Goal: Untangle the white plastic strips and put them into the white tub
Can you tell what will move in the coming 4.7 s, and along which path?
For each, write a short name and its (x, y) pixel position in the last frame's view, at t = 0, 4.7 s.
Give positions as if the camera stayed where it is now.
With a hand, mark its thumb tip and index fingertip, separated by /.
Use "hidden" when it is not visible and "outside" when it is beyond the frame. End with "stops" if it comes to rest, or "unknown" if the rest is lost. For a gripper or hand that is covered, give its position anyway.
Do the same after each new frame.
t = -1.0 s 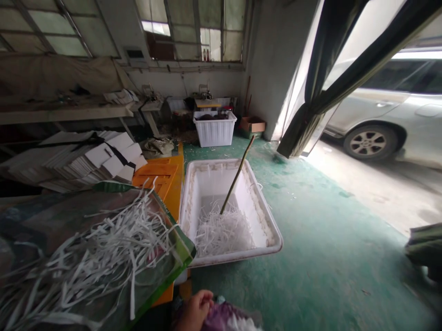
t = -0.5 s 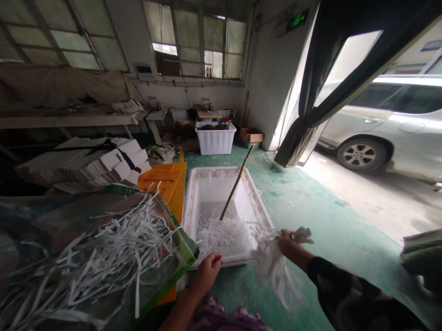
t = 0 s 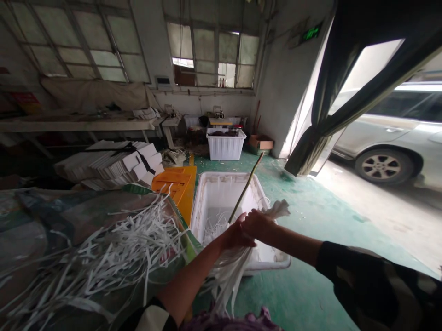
left hand: (256, 249)/(254, 217) (229, 278)/(227, 275)

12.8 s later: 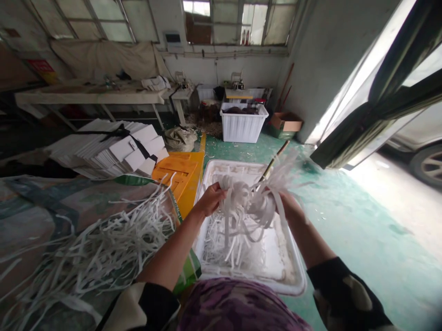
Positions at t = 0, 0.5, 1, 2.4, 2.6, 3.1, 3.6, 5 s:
bundle of white plastic strips: (249, 202) (244, 200) (246, 210) (249, 213) (249, 211) (250, 198) (251, 204) (244, 212)
left hand: (234, 197)/(233, 193) (232, 198)/(228, 195) (233, 198)/(230, 196) (233, 205)/(230, 204) (234, 205)/(232, 204) (244, 204)/(246, 196) (235, 200)/(241, 196) (221, 186)/(220, 181)

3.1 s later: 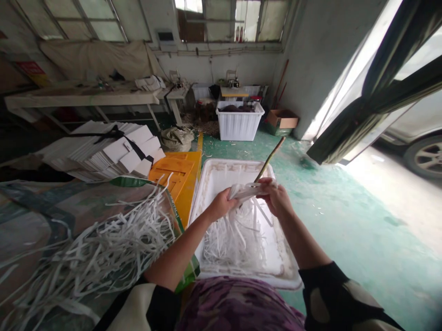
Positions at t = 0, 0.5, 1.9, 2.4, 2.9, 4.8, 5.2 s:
bundle of white plastic strips: (245, 195) (247, 200) (240, 209) (244, 199) (240, 206) (248, 237) (241, 247)
left hand: (239, 201)/(241, 193) (230, 197)/(236, 193) (215, 183)/(214, 179) (236, 183)/(240, 176) (234, 192)/(235, 192) (249, 237)/(247, 247) (241, 245)/(243, 247)
right hand: (263, 189)/(262, 184) (254, 198)/(258, 200) (269, 215)/(271, 220) (254, 214)/(253, 218) (266, 220)/(266, 222) (308, 246)/(297, 259) (246, 247)/(245, 253)

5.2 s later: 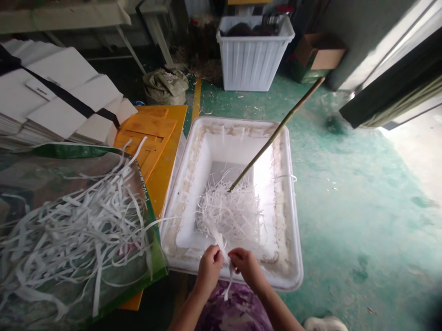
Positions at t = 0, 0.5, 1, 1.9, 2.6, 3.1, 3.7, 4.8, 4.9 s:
bundle of white plastic strips: (224, 253) (227, 236) (226, 236) (228, 229) (225, 226) (222, 218) (209, 241) (221, 234) (217, 228)
left hand: (223, 252)/(227, 253) (225, 234)/(226, 235) (220, 223)/(221, 227) (226, 233)/(227, 237) (221, 228)/(223, 231) (218, 219)/(218, 226) (196, 234)/(198, 238) (226, 235)/(225, 243) (205, 230)/(205, 236)
right hand: (230, 255)/(228, 260) (229, 236)/(230, 240) (248, 221)/(245, 226) (224, 225)/(223, 226) (223, 223)/(221, 227) (229, 217)/(228, 220) (211, 212)/(209, 213) (232, 237)/(233, 247) (253, 235)/(253, 242)

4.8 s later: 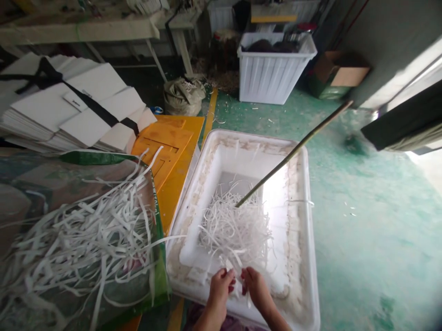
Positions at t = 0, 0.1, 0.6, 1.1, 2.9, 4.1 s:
bundle of white plastic strips: (230, 262) (225, 254) (228, 269) (188, 247) hidden (239, 297)
left hand: (236, 267)/(234, 274) (214, 257)/(213, 263) (232, 271)/(228, 281) (193, 253)/(193, 254) unknown
right hand: (241, 267)/(242, 279) (264, 267)/(264, 275) (227, 278)/(234, 283) (290, 259)/(288, 262) (232, 213)/(232, 213) (243, 293)/(243, 292)

